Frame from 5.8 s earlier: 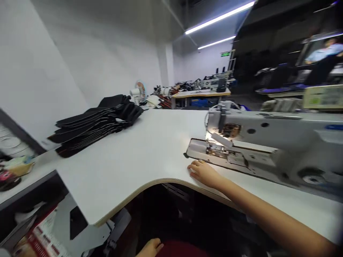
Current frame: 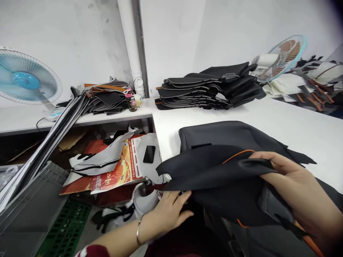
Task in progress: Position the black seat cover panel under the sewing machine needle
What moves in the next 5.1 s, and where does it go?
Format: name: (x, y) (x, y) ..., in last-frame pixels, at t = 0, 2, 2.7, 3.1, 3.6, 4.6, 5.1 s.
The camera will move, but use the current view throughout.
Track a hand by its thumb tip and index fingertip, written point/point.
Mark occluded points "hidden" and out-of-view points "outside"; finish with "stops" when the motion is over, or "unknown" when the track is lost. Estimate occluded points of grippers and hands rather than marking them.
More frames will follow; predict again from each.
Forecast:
black seat cover panel with orange stripe: (236, 143) outside outside outside outside outside outside
left hand: (190, 215)/(192, 197) (270, 192)/(286, 195) (251, 121)/(253, 127) (336, 176)/(332, 174) outside outside outside
right hand: (250, 167)/(248, 162) outside/(271, 232) outside outside outside outside outside

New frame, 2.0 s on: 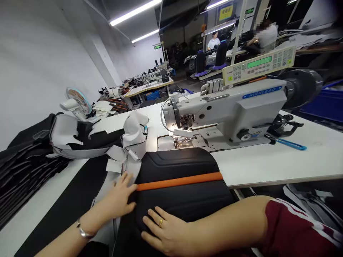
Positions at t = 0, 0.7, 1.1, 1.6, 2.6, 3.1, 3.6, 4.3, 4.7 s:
black seat cover panel with orange stripe: (169, 193) (167, 201) (172, 204) (181, 196) (198, 179) (196, 169) (207, 170) (198, 176) (199, 179)
left hand: (130, 199)/(136, 186) (67, 184)/(79, 180) (126, 164)/(128, 160) (171, 155)/(173, 152) (174, 144)/(174, 146) (173, 143)/(173, 143) (173, 149)/(174, 146) (174, 149)/(176, 147) (174, 150)/(177, 147)
right hand: (155, 252)/(142, 235) outside/(182, 255) outside/(199, 246) (184, 182)/(182, 178) (180, 145)/(182, 148) (181, 191)/(181, 185) (206, 199)/(204, 200) (238, 140)/(240, 143) (183, 147)/(179, 145)

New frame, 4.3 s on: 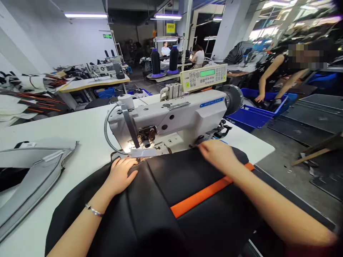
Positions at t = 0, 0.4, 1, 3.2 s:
black seat cover panel with orange stripe: (166, 200) (168, 202) (167, 203) (173, 214)
black side strip with grey backing and orange piping: (29, 178) (29, 178) (29, 178) outside
left hand: (135, 169)/(137, 164) (135, 170)/(138, 165) (133, 169)/(135, 163) outside
right hand: (197, 147)/(199, 149) (145, 164)/(141, 161) (142, 164)/(144, 163) unknown

